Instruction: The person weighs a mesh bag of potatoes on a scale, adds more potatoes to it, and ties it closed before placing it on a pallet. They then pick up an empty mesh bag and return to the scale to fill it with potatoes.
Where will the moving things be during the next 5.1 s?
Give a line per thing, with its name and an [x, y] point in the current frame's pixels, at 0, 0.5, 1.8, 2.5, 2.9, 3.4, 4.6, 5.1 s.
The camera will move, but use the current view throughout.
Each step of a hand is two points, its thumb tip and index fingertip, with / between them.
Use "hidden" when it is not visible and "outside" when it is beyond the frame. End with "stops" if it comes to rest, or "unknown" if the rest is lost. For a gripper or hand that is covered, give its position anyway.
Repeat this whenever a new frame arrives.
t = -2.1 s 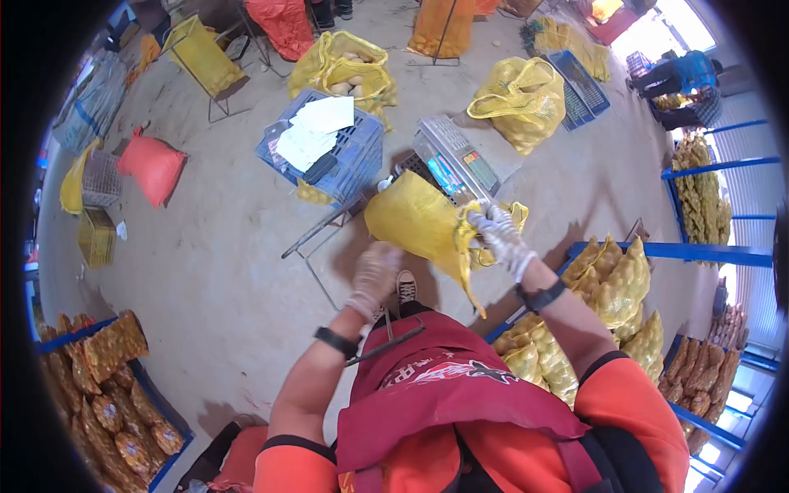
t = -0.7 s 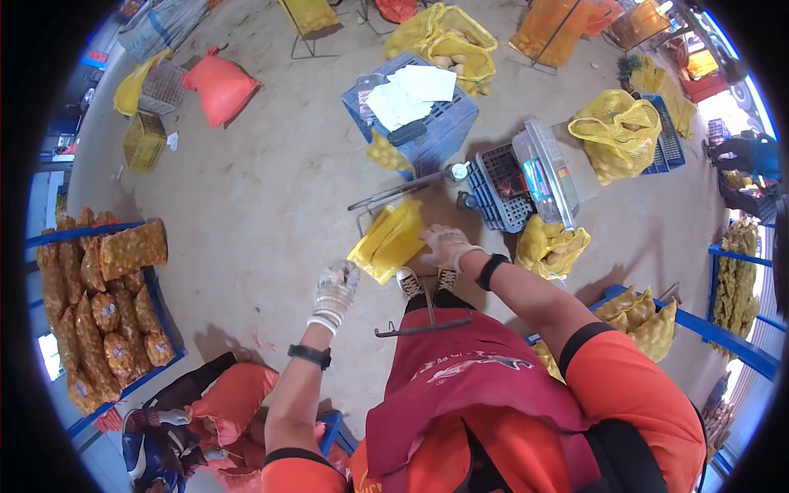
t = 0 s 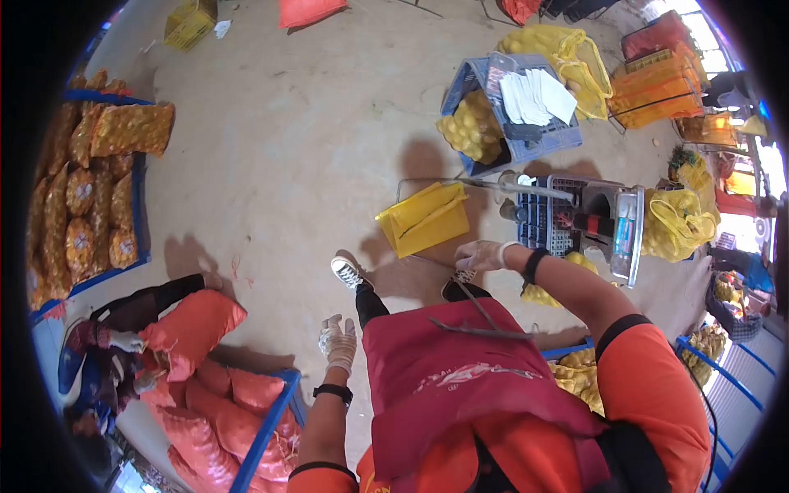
empty yellow mesh bag: [424, 218] [415, 219] [361, 219] [322, 310] [393, 310] [437, 299] [495, 275] [524, 233]
left hand: [350, 321]/[339, 315] [338, 294]/[328, 282] [350, 287]/[351, 288] [332, 306]/[330, 291] [367, 351]/[349, 332] [390, 362]/[370, 344] [460, 266]/[459, 253] [493, 214]/[482, 209]
right hand: [457, 266]/[457, 259] [407, 223]/[409, 229] [348, 218]/[344, 225] [363, 324]/[354, 312] [375, 282]/[370, 273] [426, 274]/[405, 257] [553, 279]/[551, 268] [588, 220]/[586, 212]

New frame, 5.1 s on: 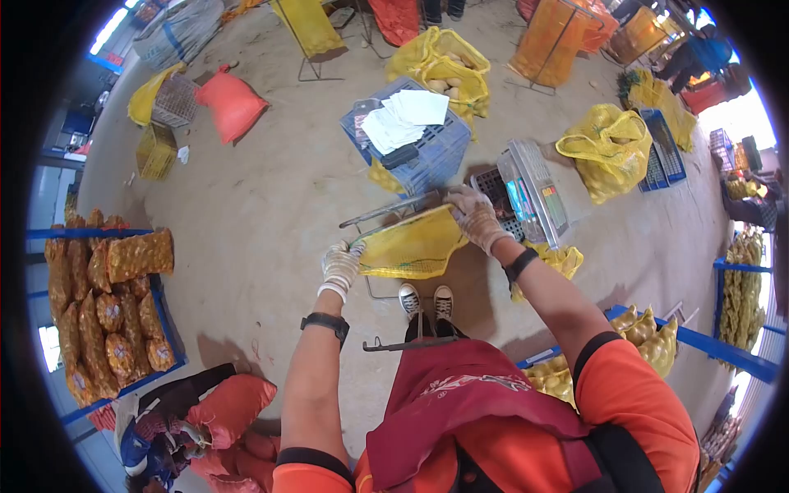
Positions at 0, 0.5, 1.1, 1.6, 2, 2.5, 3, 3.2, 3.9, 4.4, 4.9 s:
left hand: [360, 245]/[356, 244] [363, 251]/[359, 246] [357, 228]/[357, 233] [353, 229]/[353, 235] [338, 226]/[334, 232] [350, 237]/[346, 243] [355, 239]/[358, 233] [354, 245]/[360, 237] [362, 263]/[356, 245] [385, 299]/[380, 301] [358, 308]/[360, 296]
right hand: [450, 207]/[446, 200] [449, 215]/[448, 211] [441, 199]/[443, 198] [443, 214]/[445, 215] [441, 216]/[442, 216] [440, 217]/[442, 216] [443, 223]/[443, 220] [444, 220]/[445, 218] [455, 260]/[457, 248] [424, 262]/[428, 226] [445, 288]/[444, 277]

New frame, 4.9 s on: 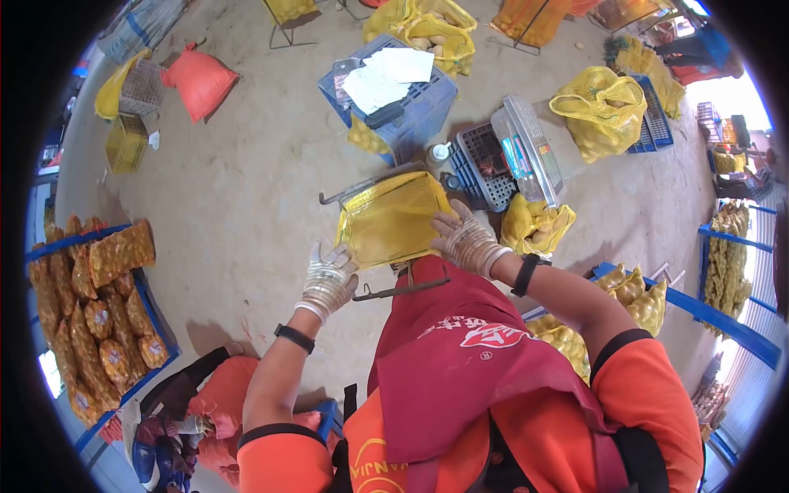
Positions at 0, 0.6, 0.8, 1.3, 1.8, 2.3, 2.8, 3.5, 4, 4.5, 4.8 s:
empty yellow mesh bag: [393, 221] [392, 227] [392, 222] [399, 236] stops
small, partly filled yellow mesh bag of potatoes: [536, 227] [536, 227] [536, 227] [536, 227] [536, 227] [536, 227] [536, 227] [545, 227] [558, 240] [584, 284] [596, 298]
left hand: [353, 277]/[355, 264] [348, 282]/[352, 263] [355, 282]/[354, 248] [369, 307]/[356, 276] [418, 332]/[419, 319] [575, 308]/[571, 300] [540, 289]/[521, 283] [550, 254]/[545, 259] [576, 277]/[579, 274] [620, 295]/[623, 291] [630, 303]/[632, 298]
right hand: [444, 249]/[442, 238] [453, 247]/[443, 239] [450, 243]/[438, 232] [529, 302]/[528, 295] [547, 298]/[543, 294] [596, 236]/[596, 221] [586, 259]/[582, 257] [579, 221]/[573, 195] [582, 227]/[578, 227] [597, 299]/[594, 297] [604, 305]/[598, 308]

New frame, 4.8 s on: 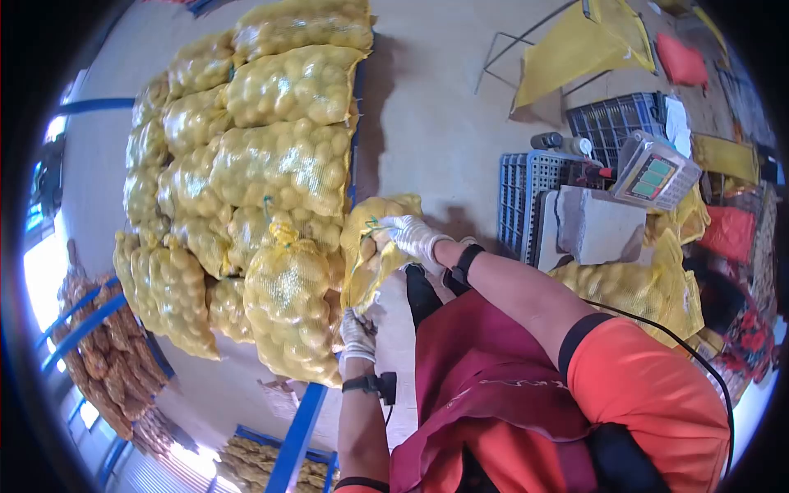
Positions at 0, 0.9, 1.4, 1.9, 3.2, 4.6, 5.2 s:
large, full yellow mesh bag of potatoes: [635, 293] [635, 293] [635, 293] [679, 315] [673, 340] [674, 333] [674, 333]
pair of potatoes: hidden hidden hidden hidden [686, 355] [754, 328] [757, 216]
left hand: [348, 304]/[356, 308] [380, 342]/[378, 341] [630, 350]/[609, 358] [703, 336]/[695, 333] [684, 391]/[678, 381] [691, 420]/[691, 413] [682, 400]/[688, 393]
right hand: [389, 234]/[382, 224] [564, 414]/[561, 413] [723, 321]/[726, 302] [713, 367]/[717, 351] [685, 351]/[680, 342] [767, 320]/[759, 311] [770, 197]/[763, 202]

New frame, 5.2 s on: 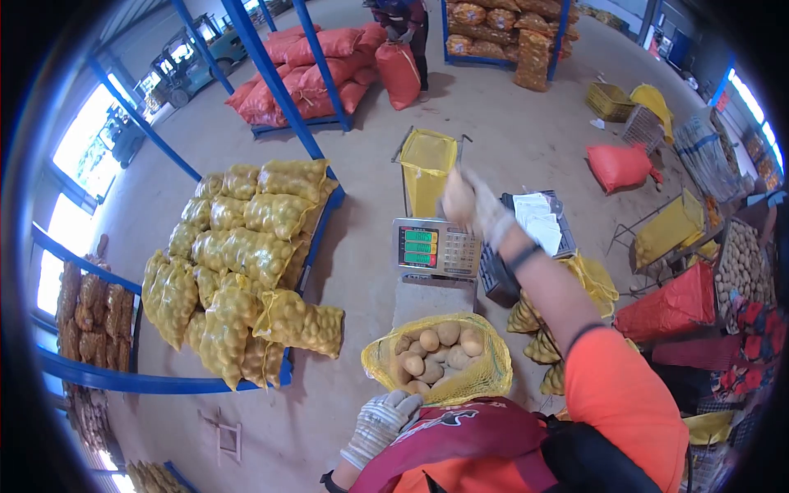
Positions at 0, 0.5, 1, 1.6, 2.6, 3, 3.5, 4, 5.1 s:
large, full yellow mesh bag of potatoes: [438, 360] [438, 360] [438, 360] [438, 360] [438, 360] [455, 340] [466, 325] [454, 343] [451, 411]
single potato: hidden hidden [446, 340] [476, 361] [436, 150] hidden hidden hidden hidden
white paper label: hidden hidden hidden hidden hidden hidden [547, 238] [444, 332] hidden
left hand: [418, 412]/[419, 401] [415, 416]/[414, 407] [407, 424]/[408, 412] [363, 419]/[334, 390] [371, 384]/[350, 363] [407, 367]/[404, 358] [411, 370]/[405, 349] [394, 330]/[376, 300] [474, 255]/[496, 279]
right hand: [466, 168]/[451, 181] [416, 366]/[420, 362] [440, 323]/[429, 340] [479, 330]/[457, 350] [483, 188]/[488, 178] [534, 261]/[542, 253] [547, 248]/[548, 247] [480, 329]/[467, 317] [437, 343]/[427, 334]

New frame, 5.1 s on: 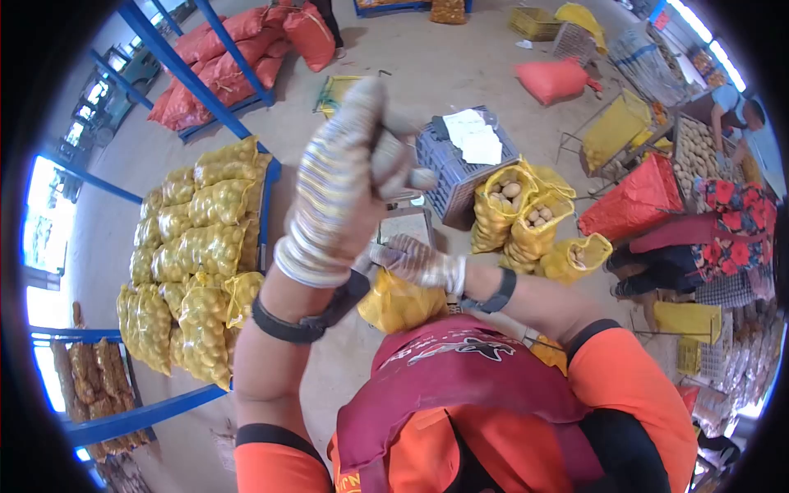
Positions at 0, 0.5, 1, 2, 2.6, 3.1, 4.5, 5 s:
large, full yellow mesh bag of potatoes: [401, 299] [383, 275] [397, 282] [392, 298] [392, 289] [397, 288] [391, 292] [385, 292]
left hand: [354, 96]/[391, 122] [369, 249]/[402, 239] [400, 305]/[402, 305] [398, 295]/[399, 292] [382, 259]/[390, 259] [393, 297]/[392, 295] [399, 298]/[395, 300] [377, 272]/[388, 272]
right hand: [377, 243]/[366, 240] [426, 252]/[434, 272] [463, 265]/[466, 276] [342, 276]/[346, 282] [435, 255]/[431, 264] [411, 218]/[410, 227] [433, 238]/[432, 243] [401, 275]/[399, 280]

